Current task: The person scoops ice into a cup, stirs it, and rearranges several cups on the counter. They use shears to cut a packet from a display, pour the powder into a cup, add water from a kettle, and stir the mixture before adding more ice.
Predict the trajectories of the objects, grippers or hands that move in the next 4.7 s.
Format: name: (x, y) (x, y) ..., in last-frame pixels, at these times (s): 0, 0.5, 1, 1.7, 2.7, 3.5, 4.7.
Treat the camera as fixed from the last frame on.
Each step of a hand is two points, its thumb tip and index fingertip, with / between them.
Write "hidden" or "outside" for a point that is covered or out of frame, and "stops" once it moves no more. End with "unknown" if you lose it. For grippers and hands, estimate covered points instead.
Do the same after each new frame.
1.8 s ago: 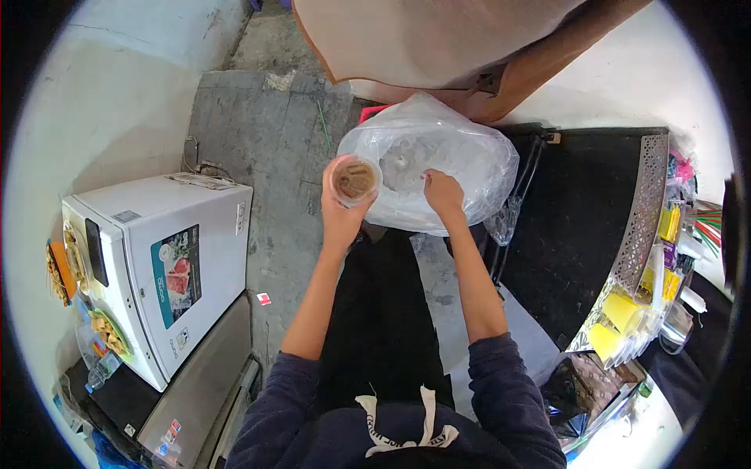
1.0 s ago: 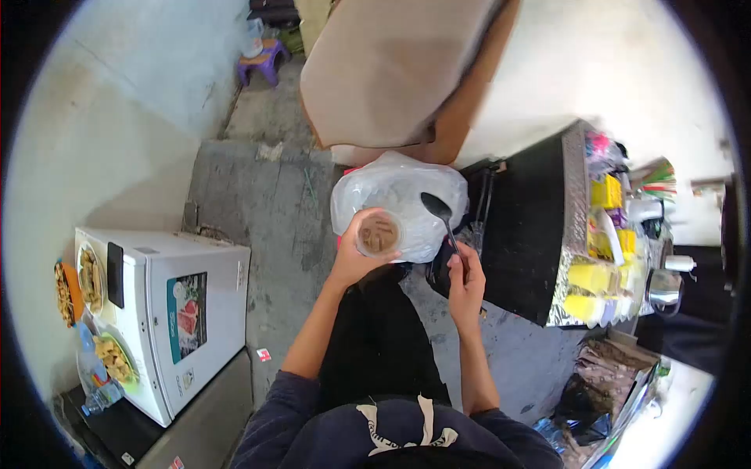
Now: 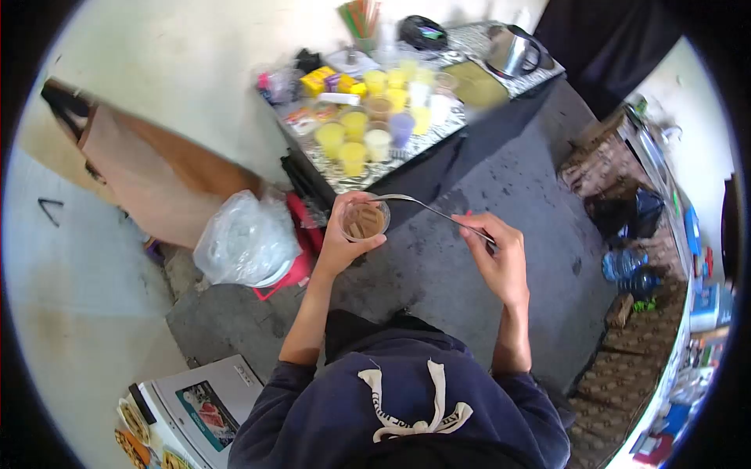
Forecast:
plastic cup of brown iced drink: (364, 218) (501, 197) (491, 107) (482, 91) (461, 104) stops
metal spoon: (428, 208) (530, 182) (511, 78) (497, 66) (485, 77) stops
left hand: (386, 239)/(364, 194) (510, 221)/(502, 181) (503, 124)/(487, 99) (490, 101)/(472, 83) (470, 110)/(450, 100) stops
right hand: (464, 230)/(460, 223) (531, 200)/(527, 191) (513, 89)/(516, 91) (491, 79)/(488, 77) (480, 90)/(475, 87) (480, 90)/(477, 87) (479, 84)/(476, 82)

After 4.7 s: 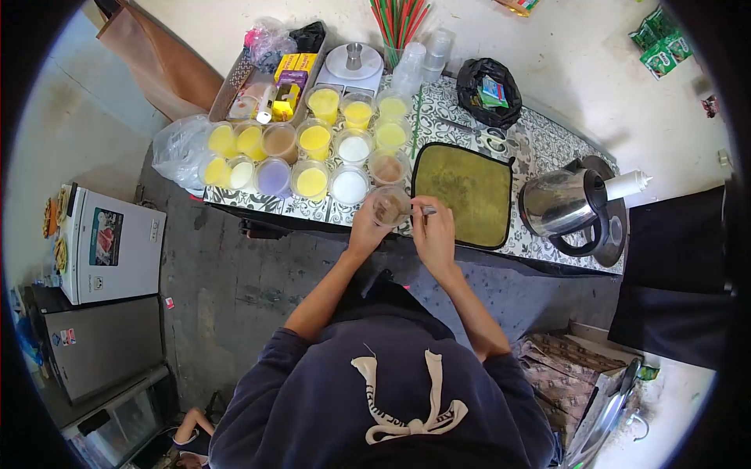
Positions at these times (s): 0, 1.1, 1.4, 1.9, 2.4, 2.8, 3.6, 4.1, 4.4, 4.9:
metal spoon: (411, 210) (401, 218) (440, 209) (478, 209) (507, 207) (503, 191) (489, 185) stops
plastic cup of yellow drink: (324, 103) (324, 103) (324, 103) (324, 103) (324, 103) (324, 103) (324, 103) (324, 96) (323, 97) (317, 90)
plastic cup of yellow drink: (358, 113) (358, 113) (358, 113) (358, 113) (358, 113) (358, 113) (358, 113) (354, 107) (353, 103) (349, 98)
left hand: (398, 219)/(386, 191) (399, 217)/(391, 194) (398, 220)/(387, 192) (376, 245)/(360, 209) (382, 263)/(387, 256) (441, 270)/(445, 263) (325, 104)/(337, 68) (315, 113)/(337, 86) (315, 114)/(336, 86) (300, 152)/(324, 123)
right hand: (415, 210)/(413, 204) (418, 240)/(407, 227) (462, 226)/(459, 218) (488, 248)/(488, 235) (503, 239)/(509, 223) (491, 225)/(497, 201) (388, 101)/(382, 72) (360, 123)/(348, 90) (357, 119)/(352, 85) (357, 160)/(342, 128)

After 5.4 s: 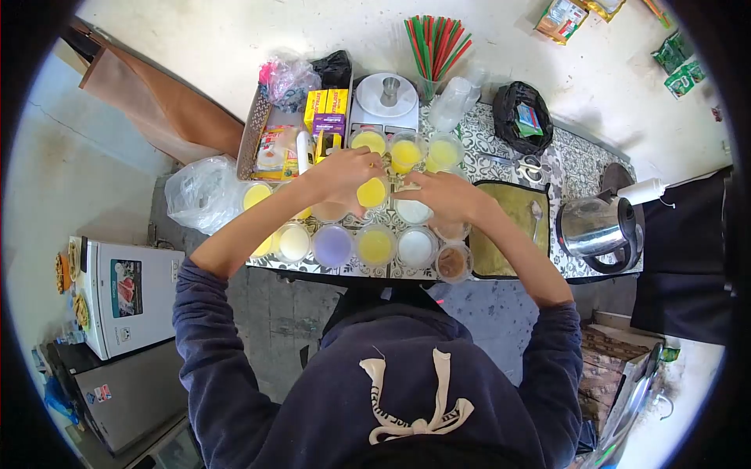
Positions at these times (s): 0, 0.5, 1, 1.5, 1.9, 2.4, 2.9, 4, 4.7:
plastic cup of white drink: (412, 206) (408, 196) (404, 188) stops
plastic cup of yellow drink: (375, 245) (375, 245) (375, 245) (376, 248) (373, 234) (370, 222) stops
plastic cup of white drink: (417, 247) (417, 247) (417, 247) (414, 248) (410, 239) (408, 226) stops
left hand: (357, 213)/(380, 177) (355, 201)/(377, 166) (356, 198)/(377, 166) (367, 269)/(388, 227) (363, 252)/(384, 214) (358, 243)/(384, 203) (349, 233)/(359, 181) (382, 259)/(385, 221) (495, 246)/(505, 220)
right hand: (434, 219)/(398, 194) (421, 213)/(399, 181) (414, 208)/(401, 167) (425, 267)/(411, 229) (420, 262)/(408, 220) (416, 247)/(415, 204) (419, 243)/(423, 204) (493, 221)/(494, 202) (533, 191)/(536, 179)

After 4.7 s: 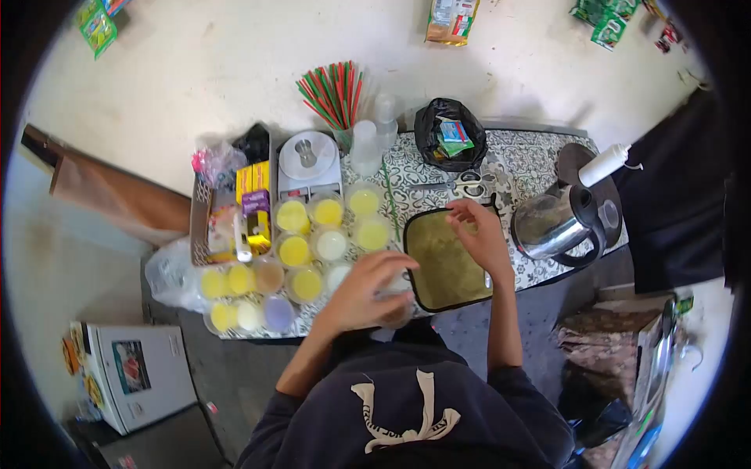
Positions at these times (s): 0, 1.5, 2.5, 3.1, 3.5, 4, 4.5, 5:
plastic cup of brown iced drink: (395, 310) (333, 325) (317, 321) (317, 322) (317, 322) (317, 322) (317, 322) hidden
plastic cup of light brown drink: hidden (374, 311) (355, 319) stops
white-handled shears: (459, 184) (459, 184) (459, 184) (459, 184) (459, 184) (461, 182) (461, 185) outside
left hand: (408, 294)/(413, 266) (351, 328)/(319, 314) (336, 326)/(299, 318) (351, 343)/(324, 341) (458, 248)/(455, 231) (449, 222)/(442, 208) (450, 231)/(440, 218) outside
right hand: (451, 221)/(451, 207) (374, 324)/(381, 284) (351, 333)/(363, 295) (425, 291)/(434, 252) (485, 222)/(487, 211) (468, 186)/(464, 177) (464, 211)/(460, 206) outside

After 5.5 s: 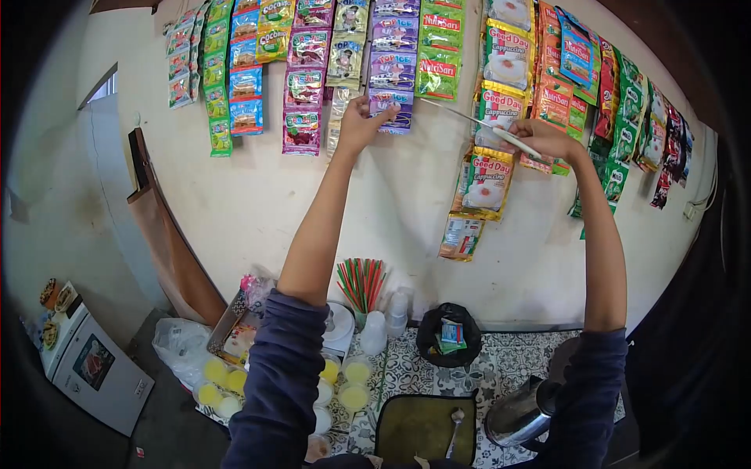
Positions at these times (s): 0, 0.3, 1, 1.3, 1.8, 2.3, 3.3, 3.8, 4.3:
white-handled shears: (493, 129) (484, 118) (457, 103) (455, 126) (391, 125) (349, 123) (334, 124) (323, 121) (314, 122)
purple drink powder packet: (391, 111) (384, 111) (374, 112) stops
left hand: (400, 109)/(372, 96) (398, 106)/(389, 103) (384, 106)/(380, 107) (309, 150)/(319, 156) (294, 126)/(294, 123) (294, 122)/(288, 117) (294, 123)/(288, 118) (298, 122)/(295, 118) (299, 123)/(298, 119)
right hand: (504, 146)/(508, 146) (498, 135)/(505, 139) (471, 118)/(485, 122) (470, 138)/(489, 142) (406, 139)/(430, 142) (365, 137)/(388, 133) (351, 134)/(369, 136) (340, 133)/(362, 133) (331, 135)/(356, 131)

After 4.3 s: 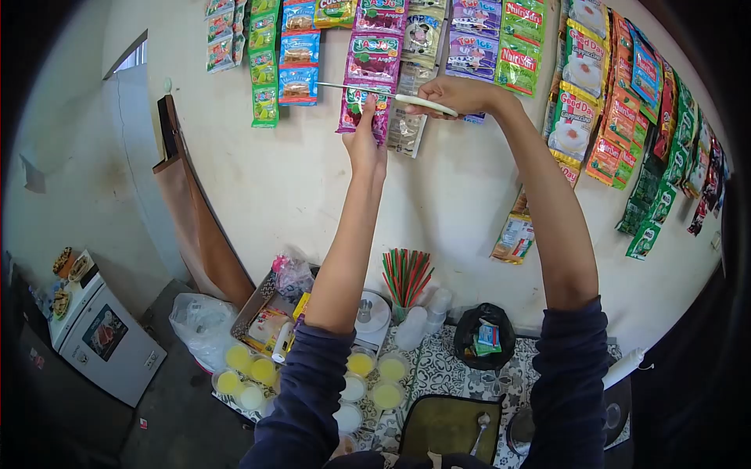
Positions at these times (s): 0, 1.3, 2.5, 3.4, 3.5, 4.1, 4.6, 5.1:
white-handled shears: (394, 96) (491, 391) (481, 389) stops
magenta drink powder packet: (365, 110) (522, 329) (433, 363) (448, 354) (450, 355) (449, 353) hidden hidden
left hand: (370, 95)/(366, 92) (528, 325)/(521, 318) (425, 361)/(423, 358) (442, 345)/(428, 322) (443, 346)/(429, 322) (443, 346)/(426, 322) (445, 348)/(425, 322) (445, 353)/(425, 326)
right hand: (407, 114)/(433, 114) (500, 402)/(504, 396) (433, 324)/(437, 309) (442, 296)/(445, 282) (444, 292)/(448, 278) (438, 302)/(442, 288) (437, 304)/(442, 290) (434, 309)/(434, 291)

